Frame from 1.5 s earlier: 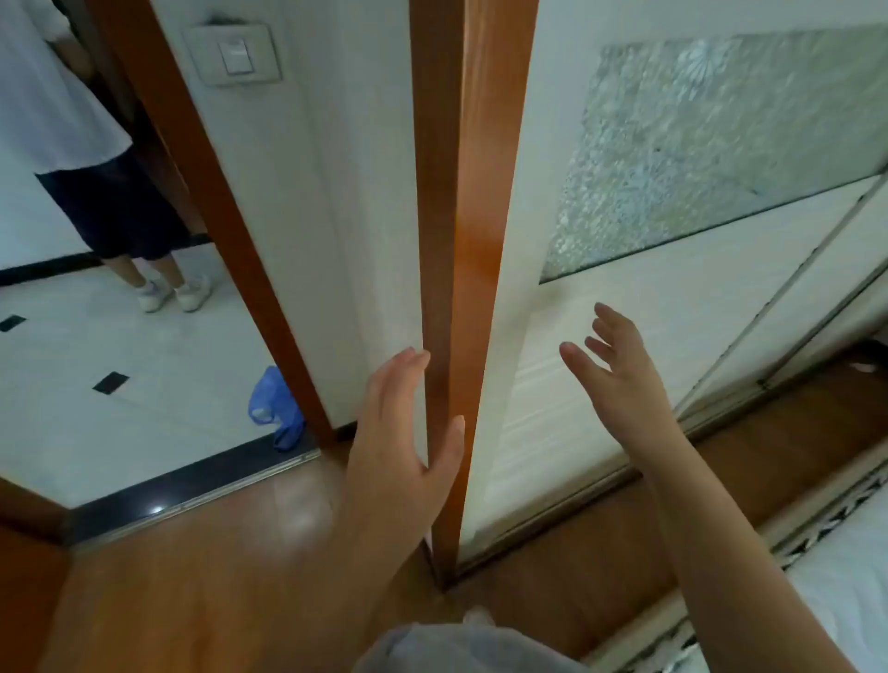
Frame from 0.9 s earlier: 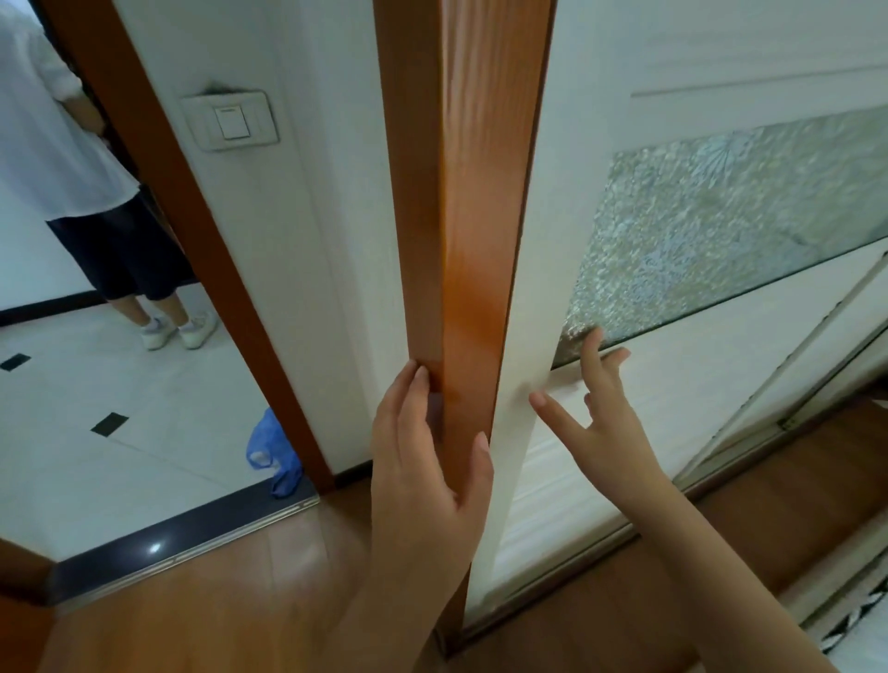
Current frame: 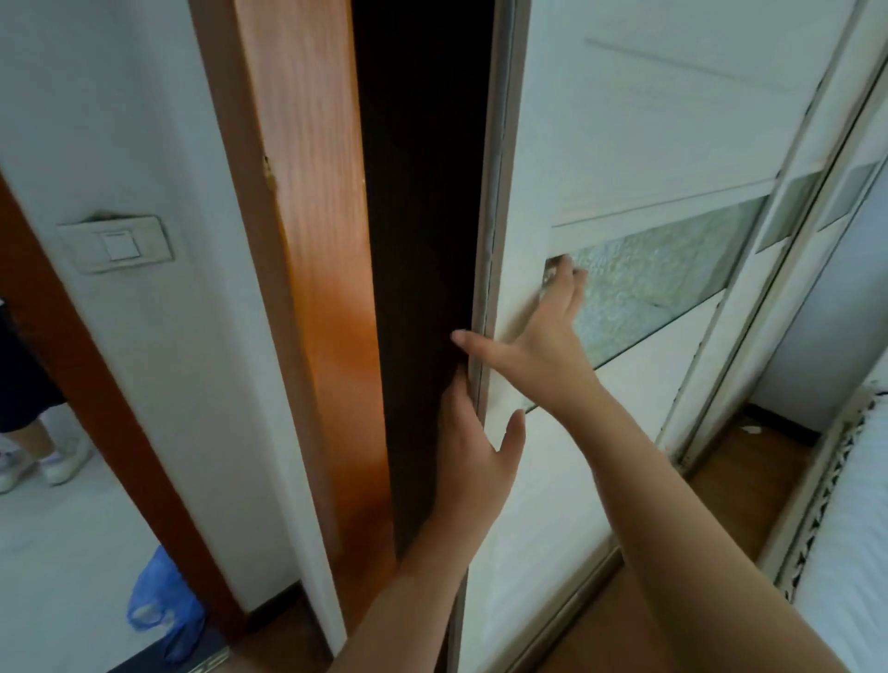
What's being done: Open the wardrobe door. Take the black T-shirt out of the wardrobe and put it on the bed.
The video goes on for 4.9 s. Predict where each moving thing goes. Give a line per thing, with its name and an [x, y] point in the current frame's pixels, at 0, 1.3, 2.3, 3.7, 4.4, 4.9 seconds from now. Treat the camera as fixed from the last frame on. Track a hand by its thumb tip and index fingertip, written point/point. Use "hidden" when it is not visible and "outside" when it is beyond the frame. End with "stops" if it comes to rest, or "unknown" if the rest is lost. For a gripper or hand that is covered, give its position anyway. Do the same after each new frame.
white sliding wardrobe door: [631, 319] [768, 230] [800, 215] [826, 91] stops
black T-shirt on purple hanger: hidden [562, 207] [562, 207] [562, 207] [563, 185] [590, 192]
left hand: [522, 405]/[463, 351] [686, 301]/[665, 295] [727, 278]/[699, 269] [596, 103]/[595, 105] [571, 102]/[586, 100] [601, 91]/[596, 74]
right hand: [452, 332]/[559, 250] [660, 259]/[722, 205] [708, 238]/[762, 193] [613, 56]/[610, 58] [610, 33]/[611, 54] [693, 44]/[683, 69]

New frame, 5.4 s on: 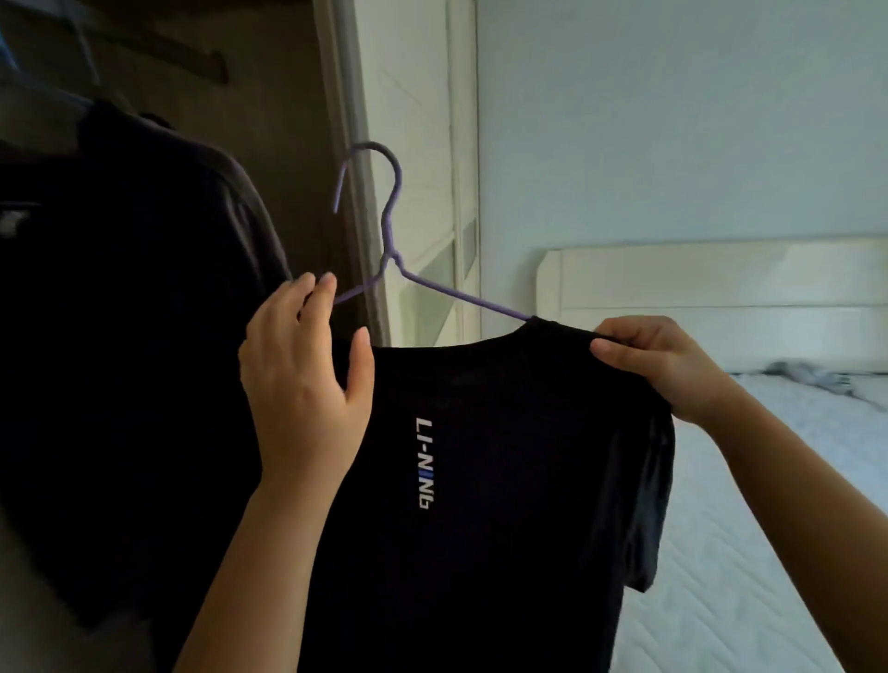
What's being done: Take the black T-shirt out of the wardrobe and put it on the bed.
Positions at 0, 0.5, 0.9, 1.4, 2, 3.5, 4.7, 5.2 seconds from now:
black T-shirt on purple hanger: [465, 520] [721, 616] outside outside outside hidden hidden hidden
left hand: [353, 324]/[322, 280] [617, 405]/[605, 424] [772, 564]/[745, 574] outside outside unknown
right hand: [585, 347]/[592, 372] outside outside unknown

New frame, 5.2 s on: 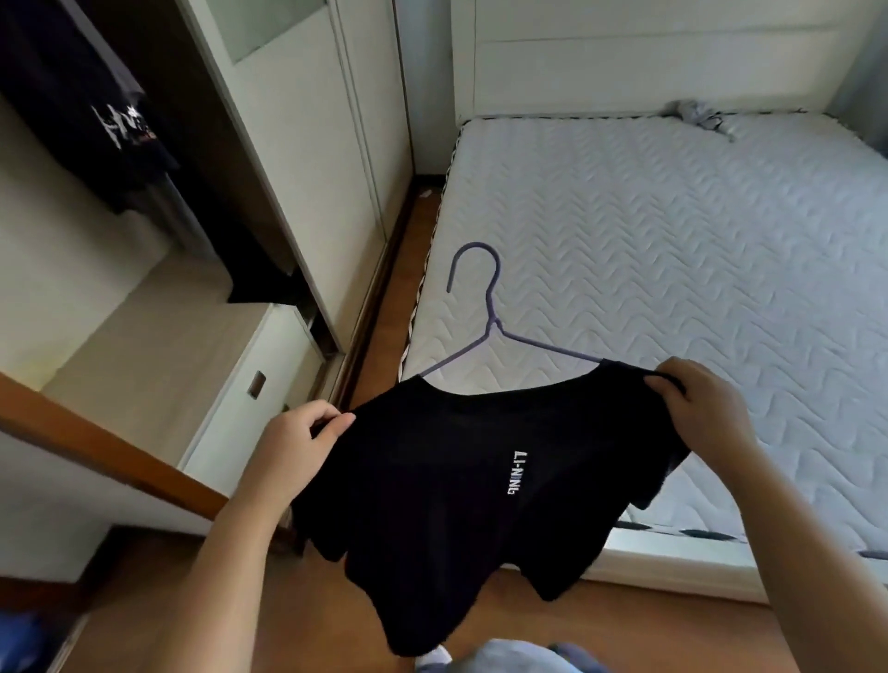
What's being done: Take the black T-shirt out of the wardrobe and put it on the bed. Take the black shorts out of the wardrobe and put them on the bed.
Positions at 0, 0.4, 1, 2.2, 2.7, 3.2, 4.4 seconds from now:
black T-shirt on purple hanger: [479, 500] [491, 401] [504, 335] [504, 370] [501, 370] [505, 379] [603, 414]
left hand: [351, 412]/[350, 425] [366, 314]/[364, 325] [423, 250]/[417, 259] [446, 321]/[437, 317] [425, 339]/[422, 340] [415, 429]/[413, 428] [174, 506]/[181, 503]
right hand: [653, 374]/[649, 383] [634, 291]/[632, 301] [598, 262]/[595, 267] [563, 320]/[573, 322] [567, 354]/[575, 351] [579, 426]/[580, 426] [358, 445]/[363, 448]

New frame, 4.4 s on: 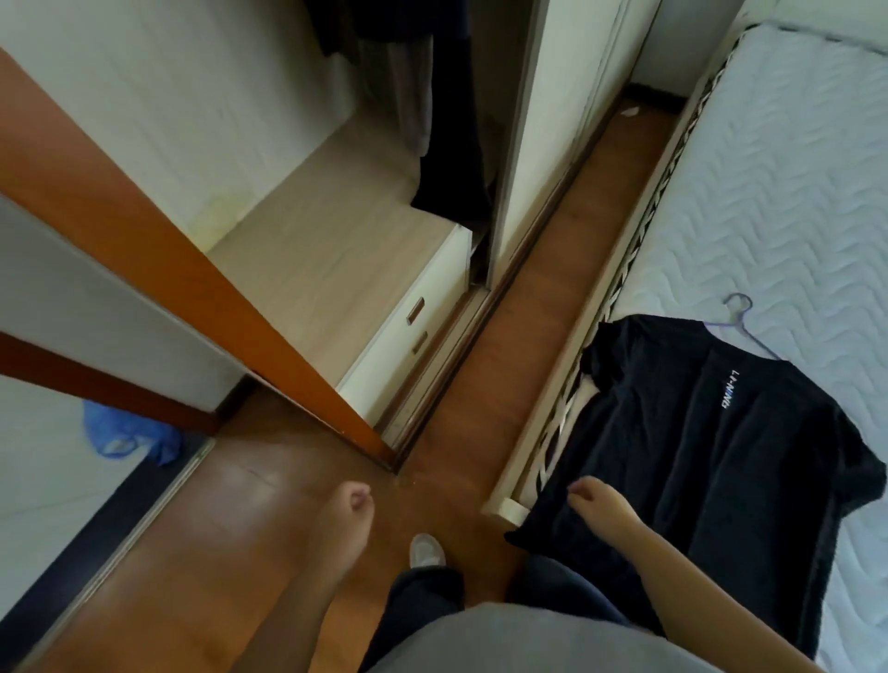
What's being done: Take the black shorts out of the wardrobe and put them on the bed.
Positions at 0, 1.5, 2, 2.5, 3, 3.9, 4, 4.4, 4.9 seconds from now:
black shorts on purple hanger: [395, 17] [395, 17] outside outside outside [610, 137] [615, 176] [623, 310] [611, 518]
left hand: [372, 492]/[373, 483] outside outside outside outside outside outside [627, 31]/[610, 45] [763, 348]/[753, 343]
right hand: [570, 493]/[567, 490] outside outside outside outside outside outside [868, 121]/[866, 189] outside

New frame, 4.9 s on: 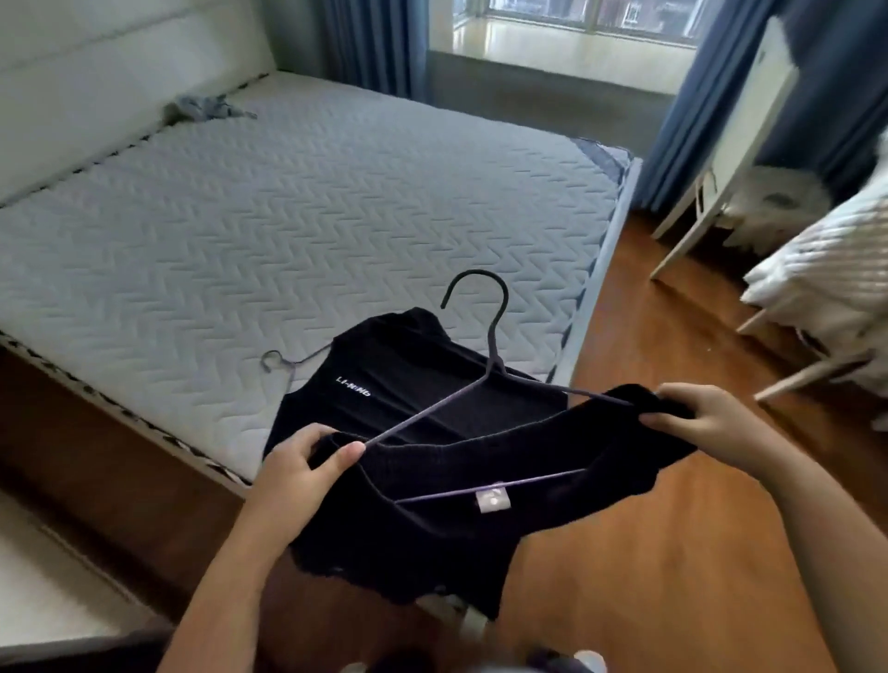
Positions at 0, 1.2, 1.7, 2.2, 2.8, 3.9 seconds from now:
black shorts on purple hanger: [479, 513] [816, 378] [680, 290] [648, 257] [559, 249] [465, 293]
left hand: [362, 444]/[355, 448] [721, 319]/[726, 321] [618, 287]/[620, 287] [614, 274]/[614, 276] [482, 258]/[469, 275] [384, 309]/[378, 321]
right hand: [636, 419]/[646, 428] outside [715, 235]/[722, 233] [638, 203]/[642, 197] [529, 194]/[531, 195] [436, 245]/[441, 250]

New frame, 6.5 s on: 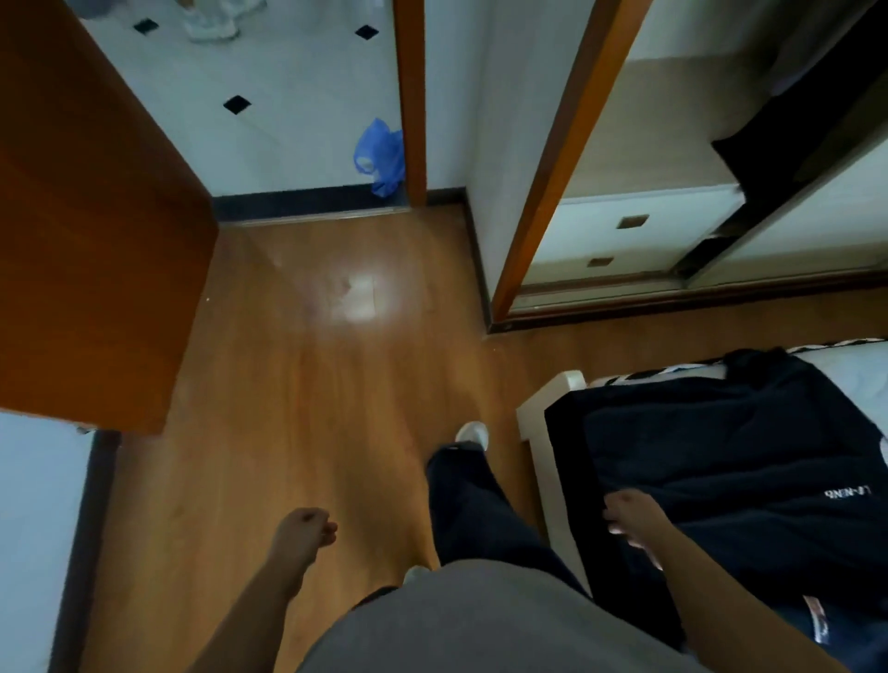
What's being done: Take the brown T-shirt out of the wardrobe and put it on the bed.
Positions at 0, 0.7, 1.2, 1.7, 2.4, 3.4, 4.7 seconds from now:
brown T-shirt on blue hanger: [819, 42] [819, 42] [819, 42] [819, 42] outside outside outside
left hand: [326, 516]/[333, 523] [658, 75]/[667, 70] outside outside outside outside outside
right hand: [611, 506]/[606, 517] [741, 208]/[733, 209] outside outside outside outside outside

